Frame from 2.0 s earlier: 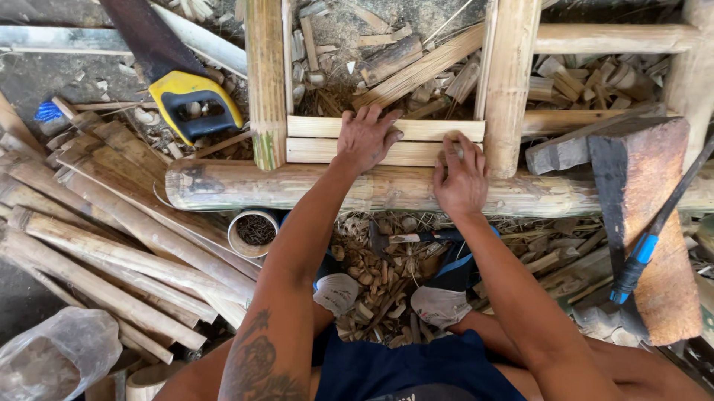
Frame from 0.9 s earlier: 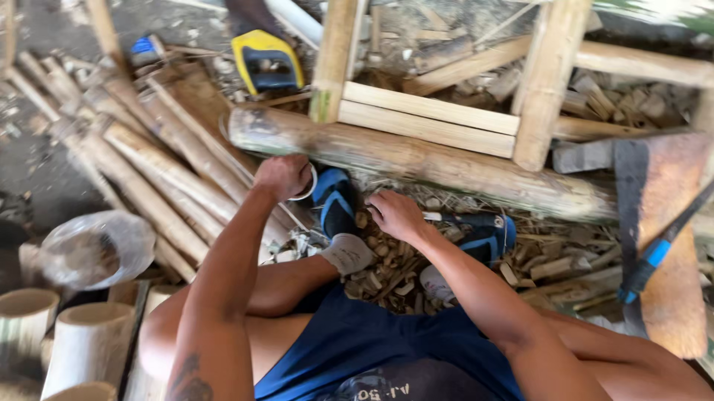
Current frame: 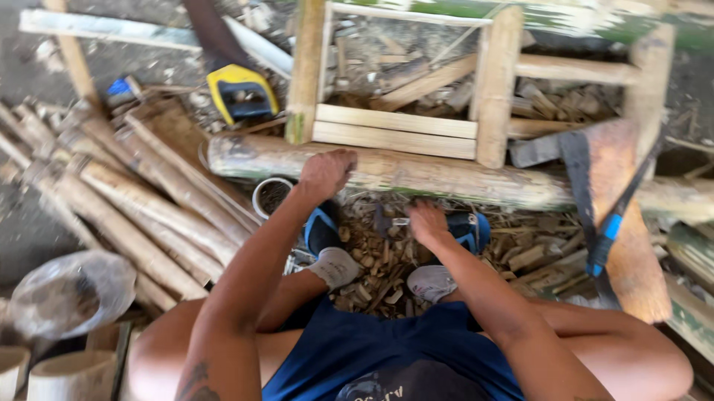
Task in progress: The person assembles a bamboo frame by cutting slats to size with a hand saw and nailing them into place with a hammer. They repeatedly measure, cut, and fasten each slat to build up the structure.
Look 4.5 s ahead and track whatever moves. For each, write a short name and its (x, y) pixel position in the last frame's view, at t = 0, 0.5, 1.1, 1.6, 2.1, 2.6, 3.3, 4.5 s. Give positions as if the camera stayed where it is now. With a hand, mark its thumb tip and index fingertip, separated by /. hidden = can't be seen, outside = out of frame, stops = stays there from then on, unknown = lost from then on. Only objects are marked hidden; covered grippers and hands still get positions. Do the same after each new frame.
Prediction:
claw hammer with black grip: (404, 222) (465, 202) (517, 168) (508, 177) (516, 168) (586, 207) (519, 147) (347, 169)
left hand: (345, 167)/(348, 164) (460, 125)/(459, 118) (480, 131)/(481, 127) (480, 131)/(481, 129) (461, 134)/(452, 119) (463, 129)/(454, 116) (460, 128)/(453, 111) (278, 207)/(282, 203)
right hand: (415, 221)/(409, 209) (472, 211)/(477, 201) (522, 181)/(527, 168) (512, 186)/(518, 176) (519, 184)/(520, 179) (562, 207)/(562, 198) (515, 158)/(516, 159) (349, 184)/(350, 172)

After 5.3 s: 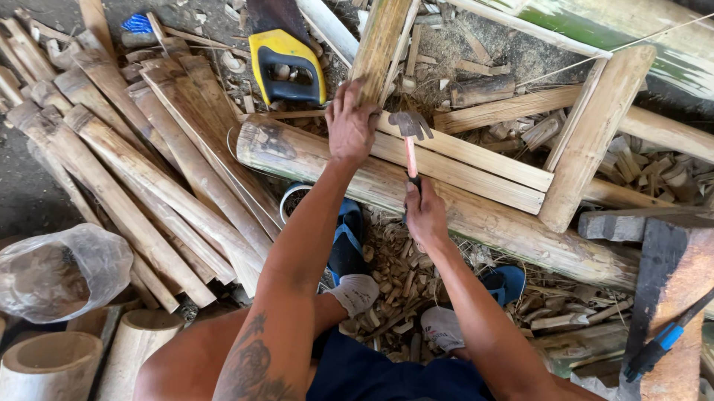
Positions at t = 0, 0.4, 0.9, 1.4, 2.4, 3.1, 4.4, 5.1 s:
claw hammer with black grip: (412, 159) (403, 154) (422, 157) (414, 140) (411, 148) (414, 230) (413, 250) (413, 250)
pale flat bamboo slat: hidden hidden hidden hidden hidden hidden (438, 167) (500, 154)
left hand: (376, 116)/(377, 114) (370, 119)/(375, 114) (383, 142)/(387, 111) (403, 168)/(401, 136) (400, 166)/(400, 134) (359, 182)/(360, 170) (430, 188)/(441, 152) (494, 167)/(510, 141)
right hand: (410, 185)/(408, 188) (406, 178)/(406, 183) (424, 184)/(418, 187) (416, 172)/(411, 174) (412, 170)/(416, 165) (422, 260)/(428, 246) (518, 185)/(506, 180) (566, 186)/(554, 192)

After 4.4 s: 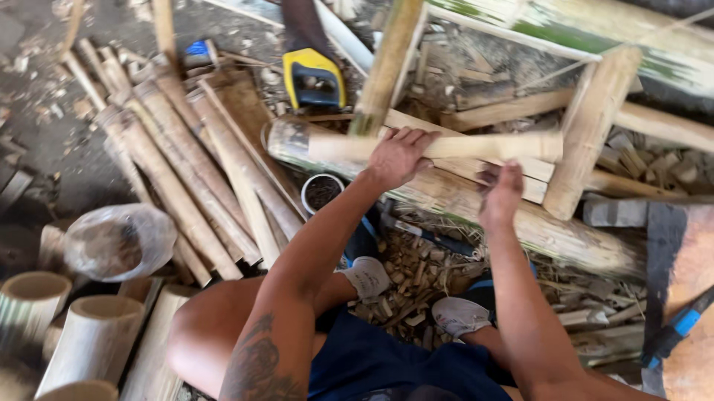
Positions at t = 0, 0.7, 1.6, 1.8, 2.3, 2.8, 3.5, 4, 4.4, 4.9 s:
machete with blue-taped handle: (701, 306) (701, 306) (701, 306) (701, 306) (701, 306) outside (679, 251) (689, 257) outside outside
pale flat bamboo slat: (435, 146) (500, 142) (506, 143) (504, 144) (508, 143) (567, 193) (584, 209) (586, 225) (597, 283) (639, 294)
left hand: (429, 166)/(437, 131) (495, 153)/(509, 129) (562, 181)/(565, 151) (561, 181)/(560, 152) (568, 182)/(566, 152) (658, 237)/(649, 203) (666, 266)/(663, 230) (586, 238)/(596, 212) (622, 298)/(615, 287) (618, 302)/(618, 286)
right hand: (513, 163)/(502, 161) (568, 170)/(557, 177) (601, 222)/(583, 222) (595, 222)/(578, 222) (688, 277)/(692, 277) (694, 326)/outside (640, 296)/(666, 295) (650, 294)/(676, 298) (683, 315)/(699, 321) outside

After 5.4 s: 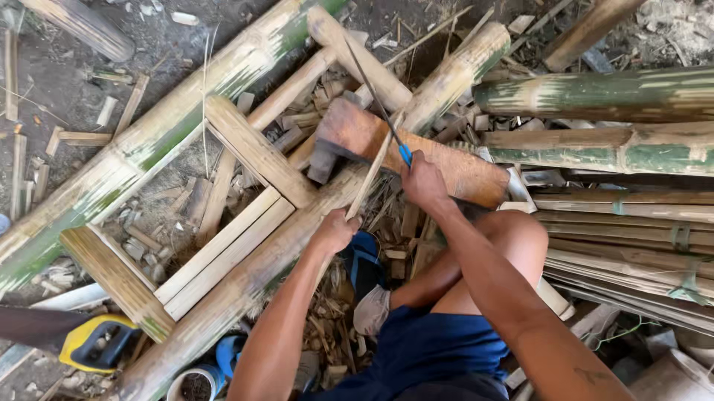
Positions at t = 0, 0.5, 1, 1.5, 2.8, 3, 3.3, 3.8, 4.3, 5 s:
claw hammer with black grip: (301, 292) (301, 292) (301, 292) (301, 292) (301, 292) (301, 292) (301, 292) (301, 292) (271, 299) (271, 294)
machete with blue-taped handle: (386, 116) (402, 111) (394, 116) (394, 107) (376, 139) stops
pale flat bamboo slat: (355, 209) (354, 195) (344, 200) (339, 185) (197, 217) (197, 218) (196, 218) (196, 218) (182, 228) (182, 228)
left hand: (360, 212)/(355, 212) (348, 201)/(343, 200) (341, 210)/(343, 206) (343, 195)/(329, 180) (184, 230)/(166, 218) (180, 229)/(165, 218) (178, 230)/(162, 217) (178, 230)/(161, 216) (157, 325)/(151, 323) (196, 366)/(201, 363)
right hand: (402, 163)/(413, 157) (406, 164)/(419, 163) (399, 169)/(408, 169) (394, 166)/(406, 163) (253, 175)/(247, 159) (251, 176)/(246, 158) (252, 177)/(248, 161) (251, 174)/(246, 160) (250, 306)/(245, 300) (252, 331)/(243, 321)

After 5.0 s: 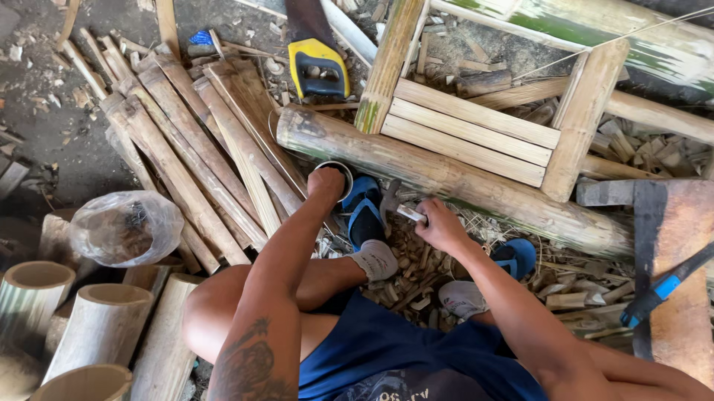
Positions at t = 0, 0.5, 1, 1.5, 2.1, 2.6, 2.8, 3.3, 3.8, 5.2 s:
claw hammer with black grip: (409, 213) (431, 200) (584, 177) (597, 195) (587, 191) (621, 193) (656, 207) (600, 173) (584, 183) (410, 159)
left hand: (335, 183)/(335, 185) (347, 174)/(346, 174) (482, 162)/(487, 154) (558, 151)/(561, 148) (551, 154)/(554, 147) (539, 142)/(532, 136) (543, 139)/(531, 137) (542, 137)/(530, 134) (539, 138)/(527, 138) (339, 199)/(341, 198)
right hand: (417, 224)/(420, 212) (438, 212)/(440, 206) (565, 204)/(574, 188) (589, 219)/(596, 209) (581, 206)/(584, 203) (613, 215)/(620, 204) (638, 220)/(647, 198) (591, 198)/(588, 193) (587, 205)/(584, 188) (413, 176)/(417, 182)

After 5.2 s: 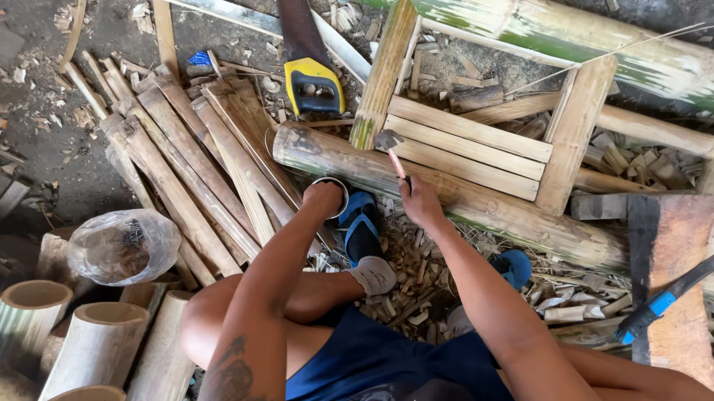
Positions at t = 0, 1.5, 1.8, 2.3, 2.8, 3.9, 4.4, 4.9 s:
claw hammer with black grip: (398, 166) (410, 119) (432, 122) (415, 118) (430, 128) (416, 149) (387, 178) (387, 178)
left hand: (330, 205)/(332, 204) (383, 107)/(383, 100) (423, 144)/(419, 111) (418, 144)/(422, 115) (424, 148)/(420, 121) (359, 162)/(358, 143) (257, 164)/(256, 162) (219, 210)/(196, 213)
right hand: (401, 182)/(406, 188) (416, 141)/(419, 145) (438, 143)/(439, 146) (422, 135)/(424, 136) (429, 131)/(430, 119) (425, 167)/(432, 164) (328, 194)/(328, 186) (283, 219)/(279, 213)

